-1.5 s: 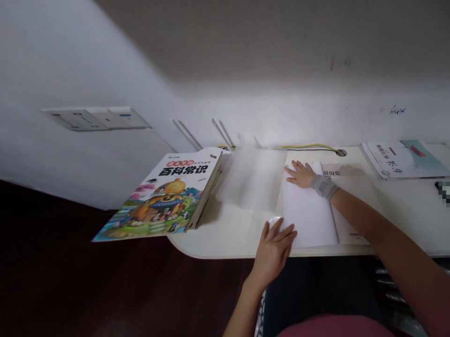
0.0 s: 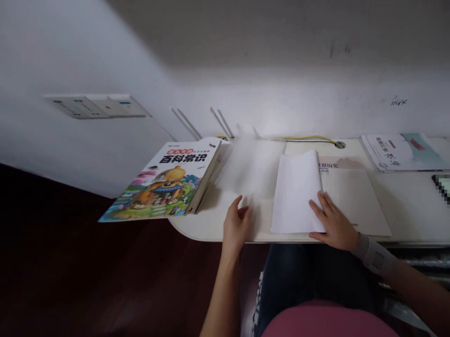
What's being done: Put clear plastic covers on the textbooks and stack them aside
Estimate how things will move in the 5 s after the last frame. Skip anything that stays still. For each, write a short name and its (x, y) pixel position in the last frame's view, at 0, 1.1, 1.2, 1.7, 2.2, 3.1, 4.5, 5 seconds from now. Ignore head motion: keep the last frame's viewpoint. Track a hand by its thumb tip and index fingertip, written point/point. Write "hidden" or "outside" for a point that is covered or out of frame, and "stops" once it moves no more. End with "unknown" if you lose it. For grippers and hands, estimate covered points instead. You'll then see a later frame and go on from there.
left hand: (252, 210)/(243, 197) (256, 210)/(253, 198) stops
right hand: (312, 234)/(311, 202) (316, 231)/(305, 227) (315, 232)/(304, 228) (307, 233)/(298, 228) (315, 193)/(315, 169) (315, 239)/(307, 208) (310, 178)/(311, 161) (302, 179)/(307, 164)

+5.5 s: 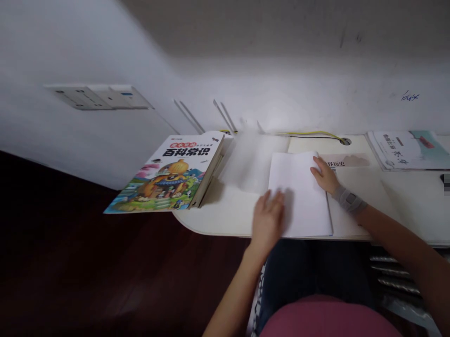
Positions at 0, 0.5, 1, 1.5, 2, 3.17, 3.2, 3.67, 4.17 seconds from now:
pink history textbook: (326, 194) (324, 194) (324, 194) (322, 193) (321, 195) (359, 186) (359, 186) (353, 191) (352, 191)
clear plastic book cover: (326, 198) (326, 198) (326, 198) (326, 198) (322, 200) (367, 187) (367, 188) (361, 192) (358, 191)
left hand: (281, 208)/(286, 195) (309, 206)/(305, 193) (312, 215)/(306, 202) (302, 215)/(298, 201) (322, 213)/(313, 198) (350, 187)/(340, 168) (349, 189)/(338, 170) (366, 210)/(363, 182) (373, 214)/(368, 183)
right hand: (311, 169)/(311, 157) (312, 169)/(312, 157) (311, 170)/(312, 157) (309, 172)/(311, 158) (303, 177)/(309, 163) (359, 201)/(351, 189) (359, 201)/(351, 189) (390, 176)/(369, 182) (380, 182)/(376, 183)

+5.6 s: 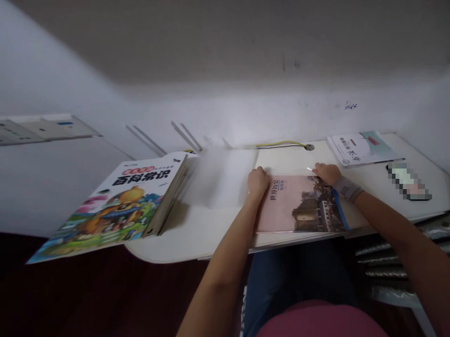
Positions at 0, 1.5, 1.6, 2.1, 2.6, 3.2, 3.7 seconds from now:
left hand: (263, 174)/(264, 173) (301, 178)/(292, 170) (300, 180)/(292, 170) (279, 180)/(270, 173) (266, 173)/(261, 163) (266, 170)/(264, 173) (267, 175)/(263, 181)
right hand: (314, 172)/(319, 170) (308, 174)/(310, 168) (298, 174)/(299, 169) (319, 177)/(318, 167) (318, 173)/(318, 166) (326, 163)/(326, 167) (323, 164)/(329, 170)

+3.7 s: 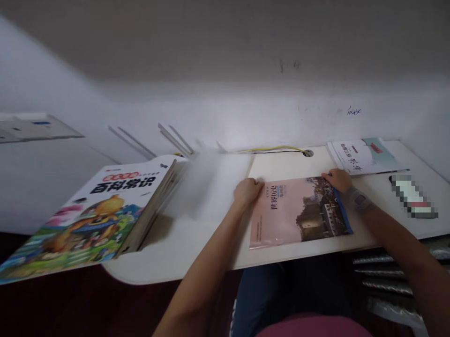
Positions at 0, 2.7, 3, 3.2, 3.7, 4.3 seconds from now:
pink history textbook: (298, 211) hidden (365, 154) (368, 157) stops
clear plastic book cover: (298, 211) hidden (365, 154) (368, 157) stops
right hand: (323, 173)/(329, 179) (321, 189)/(318, 185) (321, 187)/(317, 184) (322, 187)/(316, 181) (323, 188)/(318, 182) (324, 188)/(320, 182)

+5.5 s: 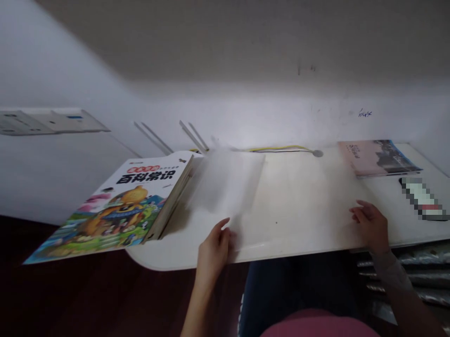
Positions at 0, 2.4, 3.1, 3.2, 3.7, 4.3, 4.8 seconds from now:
clear plastic book cover: (295, 201) (288, 206) (288, 206) (288, 206) (284, 201) stops
cartoon-cover encyclopedia book: (127, 203) (68, 225) (303, 193) (309, 189) (324, 182) (263, 202) (261, 203)
left hand: (228, 230)/(228, 221) (95, 265)/(60, 270) (308, 229)/(307, 218) (309, 227)/(313, 219) (263, 232)/(257, 218) (250, 236)/(255, 220) (217, 238)/(213, 220)
right hand: (355, 209)/(357, 202) (324, 229)/(321, 217) (322, 225)/(320, 207) (327, 219)/(325, 203) (344, 209)/(340, 199) (248, 235)/(245, 217) (252, 247)/(253, 236)

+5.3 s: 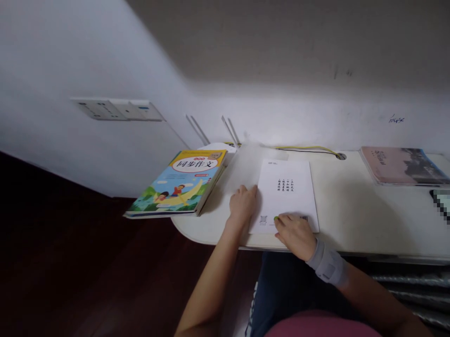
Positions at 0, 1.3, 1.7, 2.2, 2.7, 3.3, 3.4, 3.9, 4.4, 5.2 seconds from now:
clear plastic book cover: (308, 201) (314, 195) stops
cartoon-cover encyclopedia book: (285, 197) (286, 195) (295, 193) (300, 194) (302, 196) (301, 197) (302, 197) (304, 199) (306, 200) (312, 199)
left hand: (251, 194)/(254, 188) (301, 212)/(278, 190) (331, 223)/(340, 207) (350, 231)/(345, 212) (353, 231)/(347, 211) (347, 232)/(344, 211) (350, 232)/(346, 210) (355, 237)/(352, 215) (359, 241)/(357, 219) (350, 232)/(351, 214)
right hand: (277, 236)/(275, 223) (301, 221)/(296, 221) (354, 220)/(358, 207) (356, 220)/(356, 209) (362, 219)/(357, 205) (352, 236)/(356, 213) (353, 236)/(357, 212) (352, 238)/(356, 213) (352, 237)/(355, 213) (359, 228)/(355, 217)

